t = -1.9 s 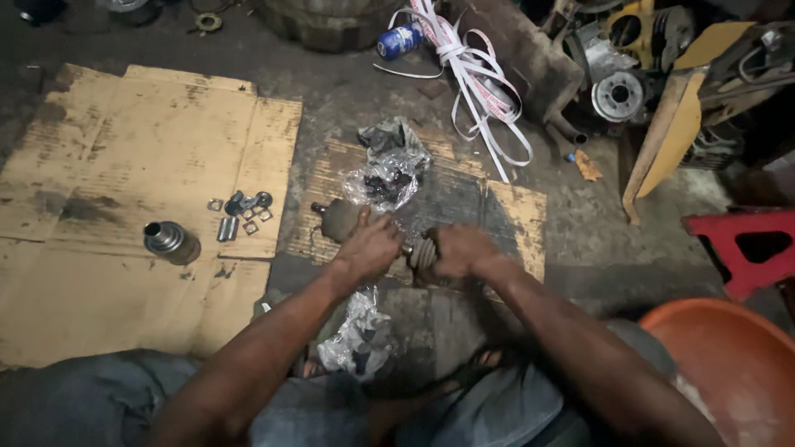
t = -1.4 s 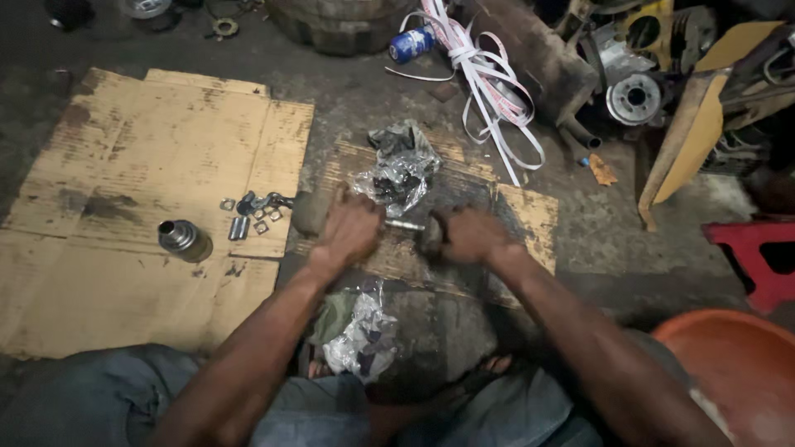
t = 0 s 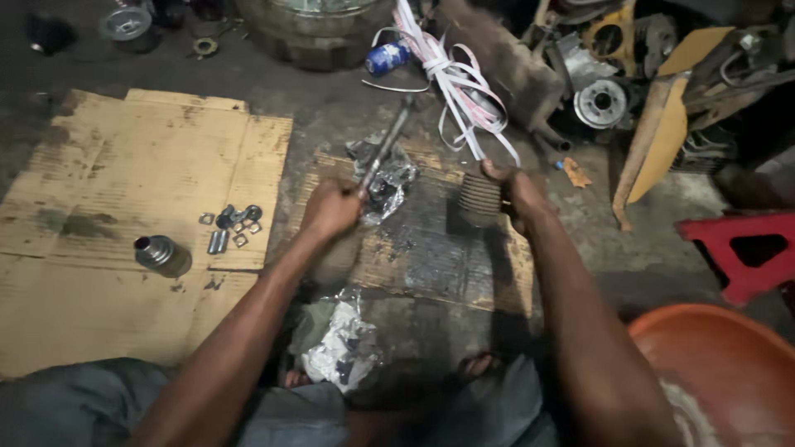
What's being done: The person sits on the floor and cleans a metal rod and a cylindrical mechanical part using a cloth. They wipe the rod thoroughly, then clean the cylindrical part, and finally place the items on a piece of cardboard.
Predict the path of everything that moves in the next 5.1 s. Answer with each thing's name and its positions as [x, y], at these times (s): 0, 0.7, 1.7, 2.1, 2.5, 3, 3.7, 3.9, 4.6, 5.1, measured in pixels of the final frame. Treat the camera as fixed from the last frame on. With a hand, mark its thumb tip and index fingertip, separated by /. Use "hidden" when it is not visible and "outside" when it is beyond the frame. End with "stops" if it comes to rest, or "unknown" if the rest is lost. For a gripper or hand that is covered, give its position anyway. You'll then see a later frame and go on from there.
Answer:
metal rod with eye ends: [369, 180] [320, 168] [304, 194] [297, 194] [267, 172] [391, 186] [298, 157] [283, 157] [286, 150] [302, 153]
ribbed rubber boot: [482, 197] [485, 213] stops
ribbed rubber boot: [335, 258] [379, 208] [378, 228] [387, 219] [459, 185] [479, 178] [442, 189] [442, 190] [441, 178] [441, 178]
greasy grey cloth: [373, 154] [373, 154] [373, 154] [373, 154] [373, 154] [373, 154] [373, 154] [373, 154] [364, 152] [377, 134]
left hand: [361, 194]/[359, 197] [324, 170]/[336, 173] [302, 180]/[308, 185] [277, 184]/[283, 184] [254, 170]/[264, 170] [400, 186]/[406, 189] [313, 166]/[321, 169] [297, 167]/[304, 172] [302, 169]/[306, 166] [312, 174]/[313, 168]
right hand: [486, 161]/[485, 173] [483, 205]/[506, 189] [366, 236]/[377, 226] [387, 223]/[401, 219] [467, 162]/[476, 167] [486, 151]/[492, 154] [436, 184]/[456, 171] [439, 184]/[463, 168] [367, 160]/[381, 144] [374, 133]/[385, 121]

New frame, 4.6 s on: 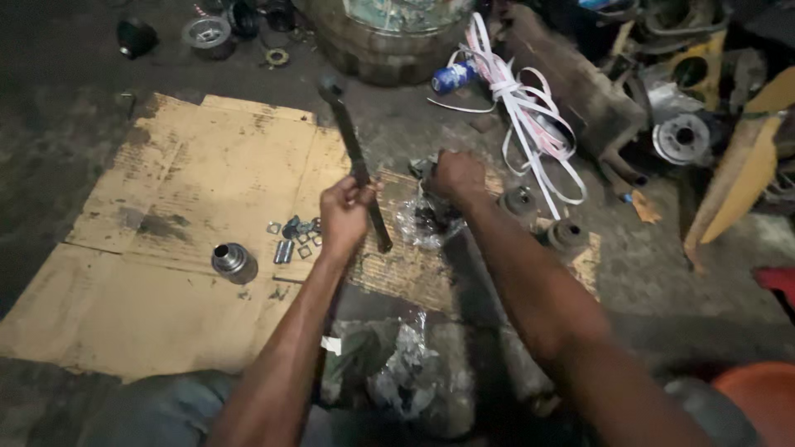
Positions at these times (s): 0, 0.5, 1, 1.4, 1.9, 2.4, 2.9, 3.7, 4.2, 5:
metal rod with eye ends: [358, 168] [373, 172] [433, 187] [465, 199] [458, 196] [450, 192] [456, 204] [452, 208] stops
greasy grey cloth: [426, 171] [441, 155] [479, 198] [466, 217] [442, 211] [449, 198] [439, 212] [427, 196] [420, 199] [419, 226]
left hand: [372, 188]/[376, 184] [381, 193]/[382, 187] [435, 217]/[430, 206] [436, 238]/[438, 219] [448, 237]/[441, 218] [431, 232]/[431, 217] [434, 229]/[437, 221] [415, 203]/[423, 161] [409, 193]/[415, 183] [401, 221]/[415, 213]
right hand: [429, 180]/[444, 165] [439, 153]/[451, 142] [507, 179]/[499, 171] [492, 217]/[490, 175] [457, 207]/[482, 164] [466, 187]/[479, 157] [459, 183]/[456, 166] [438, 151]/[442, 163] [434, 167]/[433, 177] [431, 198]/[436, 209]

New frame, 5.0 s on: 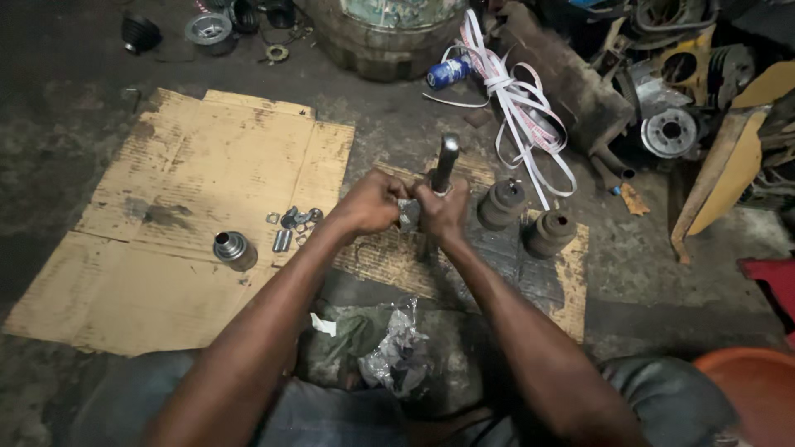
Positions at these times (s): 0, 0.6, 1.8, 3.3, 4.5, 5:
metal rod with eye ends: [437, 192] [438, 193] [431, 200] [405, 177] [371, 212] [365, 215]
greasy grey cloth: [409, 212] [412, 217] [411, 228] [408, 222] [406, 271] [433, 289]
left hand: [391, 208]/[406, 200] [393, 213]/[411, 204] [399, 224]/[410, 218] [375, 207]/[379, 202] [359, 180]/[350, 182] [348, 182]/[343, 183]
right hand: [420, 185]/[425, 195] [417, 191]/[424, 200] [412, 205]/[417, 213] [397, 200]/[421, 196] [373, 232]/[392, 236] [400, 255]/[420, 255]

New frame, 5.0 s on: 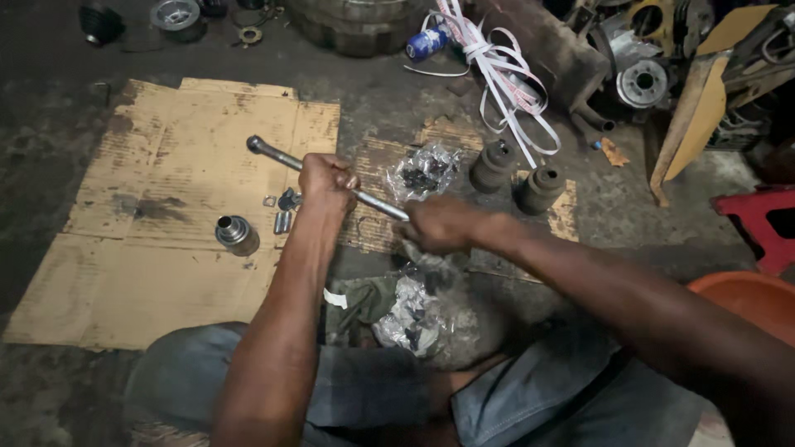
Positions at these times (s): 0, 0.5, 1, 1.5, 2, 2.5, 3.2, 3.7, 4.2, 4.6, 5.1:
metal rod with eye ends: [355, 194] [346, 191] [322, 191] [323, 187] [334, 171] [333, 173] [344, 181] [349, 181] [335, 178] [344, 179] [337, 180]
greasy grey cloth: [431, 257] [433, 241] [482, 197] [465, 178] [457, 184] [458, 182] [446, 213] [445, 206] [431, 201] [430, 219] [452, 179]
left hand: [335, 162]/[330, 164] [322, 164]/[321, 164] [302, 167]/[304, 161] [302, 163]/[299, 162] [318, 170]/[310, 163] [324, 163]/[315, 159] [340, 167]/[333, 170] [334, 167]/[323, 172] [326, 160]/[313, 173] [326, 151]/[312, 169] [315, 147]/[307, 169]
right hand: [396, 228]/[414, 227] [434, 219]/[425, 201] [495, 177]/[493, 161] [485, 164]/[481, 158] [492, 162]/[485, 165] [491, 161]/[476, 163] [464, 190]/[454, 186] [471, 182]/[467, 177] [455, 175]/[442, 178] [454, 200]/[446, 206] [482, 171]/[476, 169]

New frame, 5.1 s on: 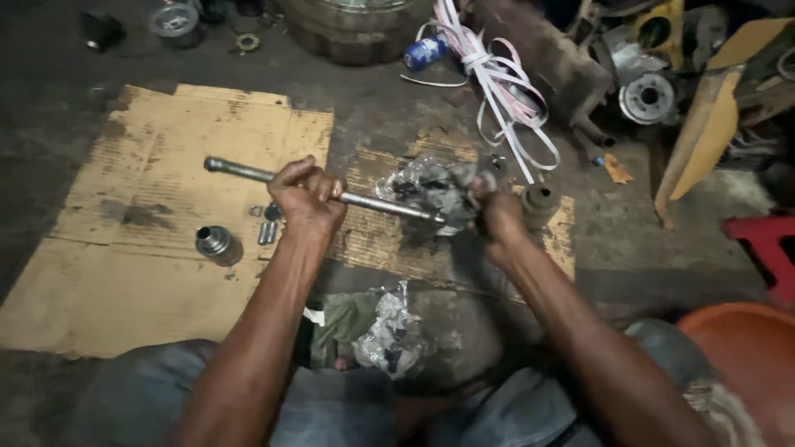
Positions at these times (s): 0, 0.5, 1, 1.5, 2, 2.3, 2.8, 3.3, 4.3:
metal rod with eye ends: [328, 194] [318, 179] [313, 182] [320, 188] [320, 181] [363, 211] [344, 203] [342, 211] [344, 218]
greasy grey cloth: [450, 195] [453, 189] [420, 216] [416, 230] [452, 206] [475, 185] [446, 202] [439, 215] [435, 220]
left hand: [306, 160]/[297, 182] [287, 152]/[284, 179] [295, 154]/[291, 173] [310, 162]/[301, 182] [338, 164]/[335, 168] [400, 212]/[393, 194] [384, 211]/[376, 205] [371, 214]/[365, 209] [374, 224]/[369, 216]
right hand: [481, 188]/[474, 186] [489, 180]/[478, 184] [452, 212]/[442, 178] [454, 215]/[447, 190] [483, 187]/[483, 179] [509, 169]/[512, 165] [463, 187]/[465, 172] [469, 189]/[464, 182] [467, 199]/[455, 192]

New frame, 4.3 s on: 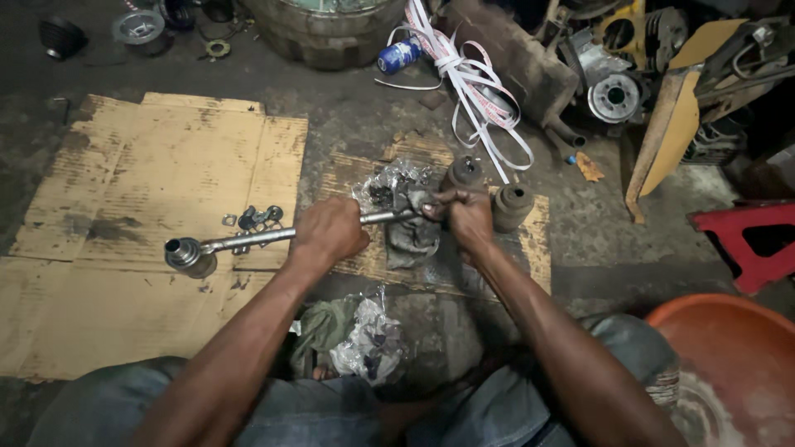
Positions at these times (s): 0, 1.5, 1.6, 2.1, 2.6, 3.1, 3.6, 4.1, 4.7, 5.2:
metal rod with eye ends: [320, 228] [322, 192] [326, 192] [339, 206] [340, 203] [348, 205] [360, 216] [374, 223] [383, 221] [389, 221]
greasy grey cloth: [414, 226] [435, 252] [431, 253] [423, 232] [433, 243] [431, 245] [436, 221] [434, 226] [431, 223] [438, 222]
left hand: [351, 233]/[346, 225] [341, 174]/[332, 185] [343, 175]/[337, 184] [350, 196]/[351, 205] [352, 195]/[352, 204] [356, 199]/[355, 209] [371, 210]/[372, 224] [386, 215]/[383, 227] [392, 215]/[390, 227] [392, 224]/[391, 221]
right hand: [444, 204]/[433, 198] [461, 229]/[457, 212] [430, 251]/[425, 235] [447, 220]/[435, 211] [430, 259]/[451, 262] [438, 228]/[459, 230] [447, 193]/[447, 181] [441, 188]/[446, 181] [439, 190]/[442, 177] [452, 190]/[455, 178]

